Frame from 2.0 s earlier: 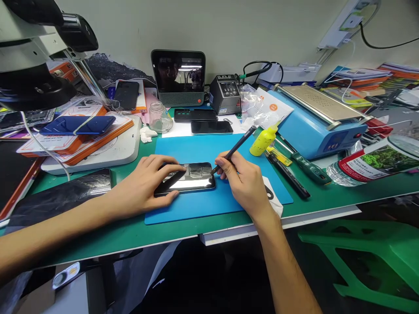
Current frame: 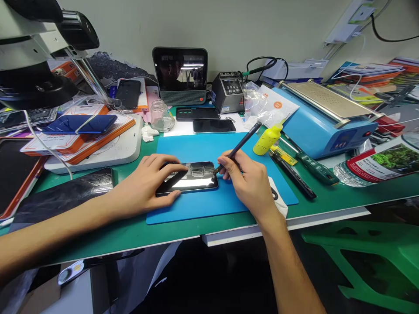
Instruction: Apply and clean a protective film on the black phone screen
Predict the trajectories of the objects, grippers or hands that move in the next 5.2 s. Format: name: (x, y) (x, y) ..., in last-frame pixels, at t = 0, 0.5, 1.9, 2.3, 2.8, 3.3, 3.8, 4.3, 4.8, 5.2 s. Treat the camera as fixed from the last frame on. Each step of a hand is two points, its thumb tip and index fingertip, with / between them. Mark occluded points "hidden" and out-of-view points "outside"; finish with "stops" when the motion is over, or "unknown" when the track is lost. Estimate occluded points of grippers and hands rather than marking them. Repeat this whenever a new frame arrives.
thin black-handled brush: (237, 148) (238, 149) (236, 148) (255, 144) (237, 150) (237, 149) (239, 148) (269, 144) (246, 150) (244, 150)
right hand: (219, 156)/(218, 162) (219, 155)/(218, 162) (219, 156)/(217, 163) (234, 149)/(229, 157) (218, 157)/(217, 163) (218, 157)/(217, 164) (219, 156)/(216, 162) (245, 146)/(237, 155) (223, 158)/(220, 163) (220, 158)/(218, 164)

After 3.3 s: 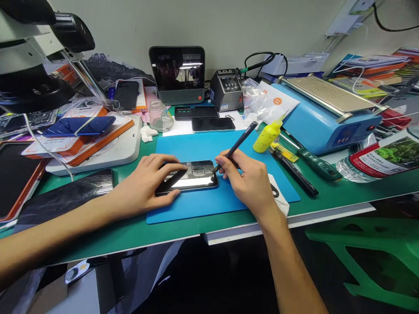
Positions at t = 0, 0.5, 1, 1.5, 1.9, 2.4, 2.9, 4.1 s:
thin black-handled brush: (236, 147) (238, 146) (268, 140) (244, 147) (243, 148) (252, 144) (239, 158) (236, 159)
black phone with silver edge: (187, 176) (188, 176) (185, 177) (186, 176) (187, 175) (191, 175) (197, 178) (180, 144)
left hand: (178, 189)/(186, 169) (178, 189)/(186, 169) (178, 188)/(184, 165) (177, 187)/(185, 168) (178, 188)/(185, 167) (180, 188)/(189, 168) (186, 186)/(192, 165) (77, 205)/(82, 180)
right hand: (217, 156)/(216, 163) (217, 154)/(215, 160) (243, 144)/(236, 153) (221, 156)/(219, 161) (219, 156)/(217, 162) (236, 144)/(230, 146) (223, 155)/(227, 144) (216, 158)/(219, 148)

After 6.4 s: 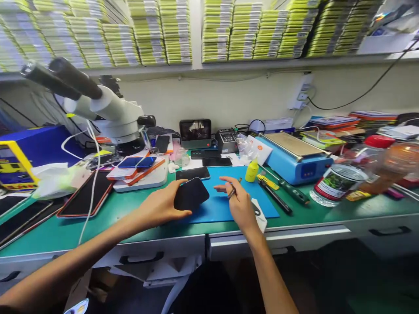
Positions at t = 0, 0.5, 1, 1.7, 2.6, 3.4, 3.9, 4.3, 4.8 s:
thin black-handled brush: (234, 189) (235, 192) (234, 193) (234, 193) (245, 176) (237, 183) (236, 184) (234, 187) (233, 195)
black phone with dark edge: (191, 195) (202, 198) (195, 197) (198, 198) (199, 196) (197, 193) stops
left hand: (189, 210)/(187, 182) (197, 216)/(203, 185) (176, 212)/(177, 181) (204, 212)/(201, 193) (199, 211)/(200, 188) (199, 212)/(201, 188) (199, 209)/(200, 189) (199, 209)/(199, 188) (198, 206)/(200, 200)
right hand: (223, 180)/(218, 178) (230, 187)/(221, 183) (226, 186)/(221, 181) (226, 186)/(220, 183) (234, 167)/(229, 178) (224, 181)/(220, 190) (224, 183)/(220, 191) (223, 186)/(218, 191) (223, 195)/(216, 194)

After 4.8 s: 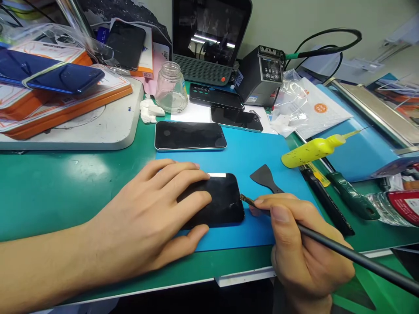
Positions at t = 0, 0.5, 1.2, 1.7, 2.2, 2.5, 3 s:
thin black-handled brush: (327, 242) (331, 241) (333, 228) (341, 223) (329, 218) (321, 215) (320, 211)
right hand: (267, 206)/(258, 207) (261, 203)/(251, 203) (268, 197)/(255, 201) (271, 195)/(255, 200) (273, 193)/(256, 201) (274, 188)/(258, 198) (276, 187)/(259, 199)

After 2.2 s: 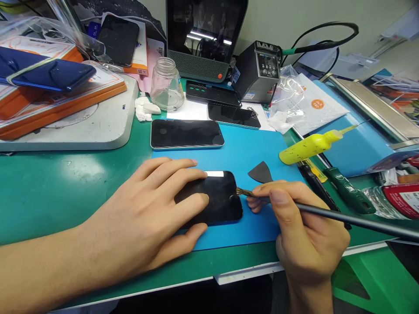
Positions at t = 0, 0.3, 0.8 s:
thin black-handled brush: (327, 214) (319, 211) (319, 207)

